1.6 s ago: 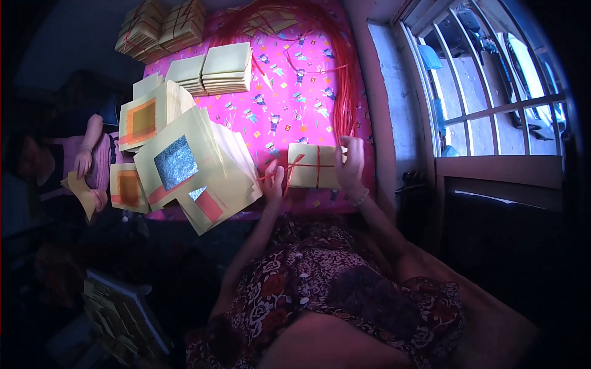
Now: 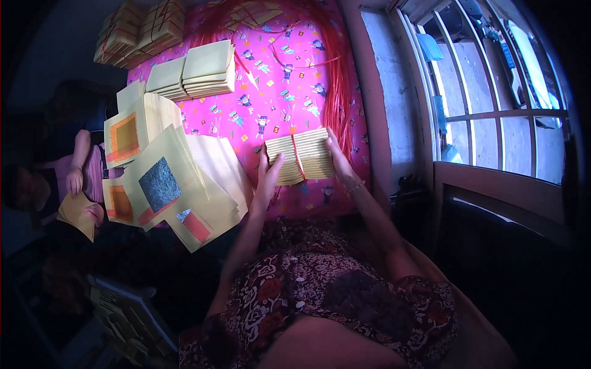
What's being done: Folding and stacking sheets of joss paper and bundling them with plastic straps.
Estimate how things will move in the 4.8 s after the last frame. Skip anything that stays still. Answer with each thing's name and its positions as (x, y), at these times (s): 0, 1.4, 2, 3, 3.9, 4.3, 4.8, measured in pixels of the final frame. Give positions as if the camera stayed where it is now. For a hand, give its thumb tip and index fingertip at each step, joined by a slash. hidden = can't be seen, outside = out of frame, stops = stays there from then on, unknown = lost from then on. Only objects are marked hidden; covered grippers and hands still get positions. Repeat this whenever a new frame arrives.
joss paper bundle tied with red strap: (299, 157) (299, 156) (290, 128) (280, 40) (267, 35) stops
batch of silver-foil joss paper sheets: (161, 182) (161, 182) (161, 182) (161, 182) (162, 178) (163, 174) (145, 177)
left hand: (277, 152)/(267, 139) (275, 147)/(274, 140) (276, 139)/(262, 129) (296, 203)/(293, 191) (158, 223)/(157, 219) (151, 201)/(148, 197) (146, 195)/(134, 185)
right hand: (329, 136)/(328, 127) (331, 128)/(315, 129) (317, 122)/(324, 111) (303, 35)/(301, 47) (179, 113)/(199, 115) (187, 116)/(196, 113) (176, 112)/(180, 108)

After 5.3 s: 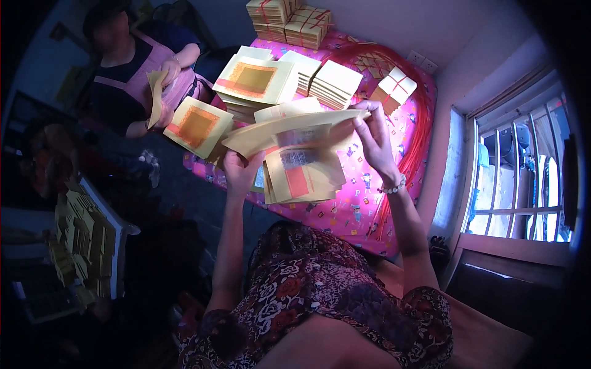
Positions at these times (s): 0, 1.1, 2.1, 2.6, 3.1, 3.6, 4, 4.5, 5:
batch of silver-foil joss paper sheets: (295, 129) (301, 131) (316, 154) (310, 147) (306, 147) stops
left hand: (262, 152)/(253, 132) (258, 138)/(251, 121) (328, 170)/(329, 163) (308, 156)/(310, 156) (306, 158)/(311, 159) (306, 155)/(311, 157) stops
right hand: (354, 120)/(356, 107) (341, 133)/(341, 117) (338, 165)/(343, 145) (325, 190)/(326, 163) (328, 189)/(328, 162) stops

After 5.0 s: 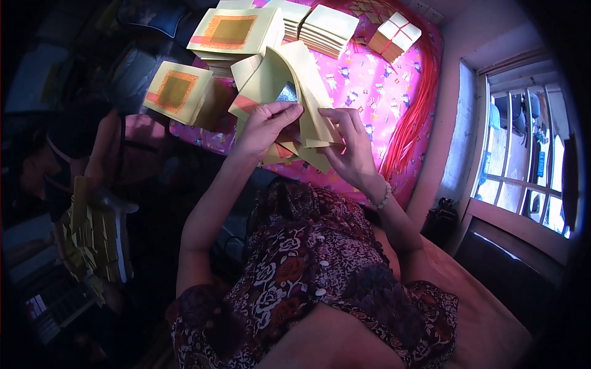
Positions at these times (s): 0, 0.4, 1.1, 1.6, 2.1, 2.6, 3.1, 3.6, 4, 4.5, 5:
batch of silver-foil joss paper sheets: (292, 95) (291, 96) (287, 97) (287, 97) (284, 98) (284, 96) (288, 96) (290, 93) (289, 94) (291, 95) (186, 173)
left hand: (298, 106)/(306, 108) (299, 105)/(307, 107) (299, 104)/(309, 107) (301, 103)/(309, 105) (305, 102)/(311, 106) (308, 102)/(313, 106) (306, 106)/(313, 110) (301, 106)/(308, 108) (299, 104)/(308, 109) (295, 109)/(297, 114) (138, 217)/(141, 203)
right hand: (324, 145)/(325, 111) (326, 144)/(325, 110) (318, 144)/(325, 108) (320, 144)/(325, 109) (322, 139)/(326, 109) (323, 138)/(327, 109) (325, 143)/(327, 112) (321, 142)/(323, 114) (319, 146)/(323, 114) (327, 130)/(330, 109) (345, 102)/(338, 102)

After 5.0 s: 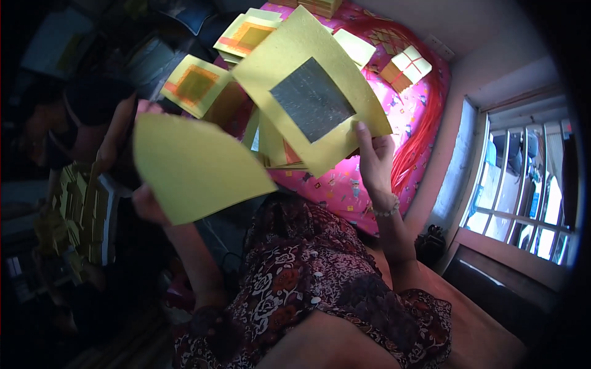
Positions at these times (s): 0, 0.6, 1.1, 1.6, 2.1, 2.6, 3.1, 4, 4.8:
batch of silver-foil joss paper sheets: (196, 166) (164, 239) (192, 202) (267, 146) (334, 86) (312, 85) (316, 88) (305, 113) (297, 120)
single silver-foil joss paper sheet: (311, 97) (237, 159) (234, 134) stops
left hand: (139, 200)/(145, 187) (132, 256)/(134, 244) (148, 217)/(159, 188) (220, 115)/(251, 106) (264, 49)/(287, 59) (283, 102)/(279, 83) (291, 110)/(284, 91) (281, 116)/(288, 107) (274, 139)/(260, 118)
right hand: (358, 124)/(351, 123) (255, 184)/(253, 184) (252, 184)/(248, 179) (357, 168)/(350, 146) (358, 117)/(356, 97) (345, 100)/(344, 96) (335, 110)/(332, 106) (347, 132)/(337, 121) (338, 139)/(339, 136)

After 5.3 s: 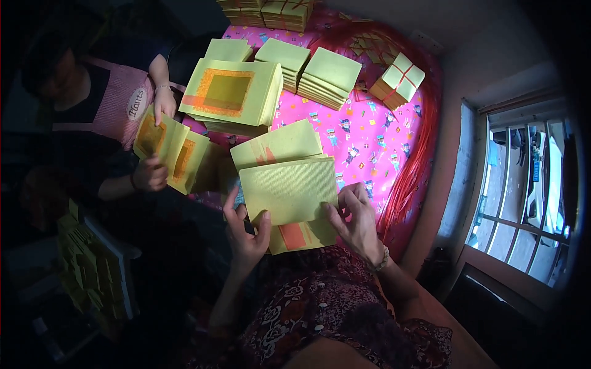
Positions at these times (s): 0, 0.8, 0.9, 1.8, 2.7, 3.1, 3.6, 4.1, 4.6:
batch of silver-foil joss paper sheets: (289, 191) (288, 198) (288, 198) (288, 201) (286, 197) (285, 191) (303, 179) (366, 146) (355, 175)
left hand: (269, 214)/(240, 188) (271, 221)/(263, 206) (272, 222)/(264, 209) (285, 220)/(276, 204) (282, 215)/(275, 206) (273, 215)/(271, 201) (274, 187)/(280, 178) (317, 201)/(321, 184) (280, 234)/(257, 200)
right hand: (327, 209)/(340, 206) (327, 212)/(344, 212) (327, 212)/(343, 212) (324, 207)/(340, 202) (304, 217)/(319, 207) (312, 211)/(308, 200) (312, 179)/(327, 159) (381, 162)/(386, 148) (368, 182)/(380, 174)

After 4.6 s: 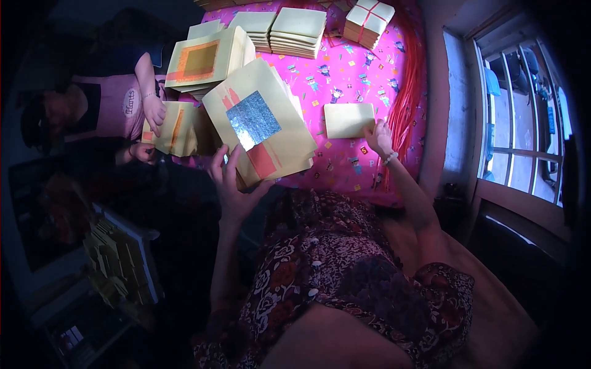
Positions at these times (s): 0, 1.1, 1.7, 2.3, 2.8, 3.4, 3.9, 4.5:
left hand: (271, 181)/(239, 149) (277, 182)/(257, 153) (272, 182)/(245, 154) (271, 180)/(262, 162) (267, 174)/(262, 167) (267, 171)/(261, 167) (265, 171)/(261, 165) (235, 138)/(233, 134)
right hand: (366, 126)/(377, 117) (315, 151)/(315, 116) (313, 162)/(315, 129) (311, 164)/(295, 138) (308, 162)/(299, 144) (308, 160)/(304, 145) (300, 150)/(304, 138) (296, 115)/(297, 102)

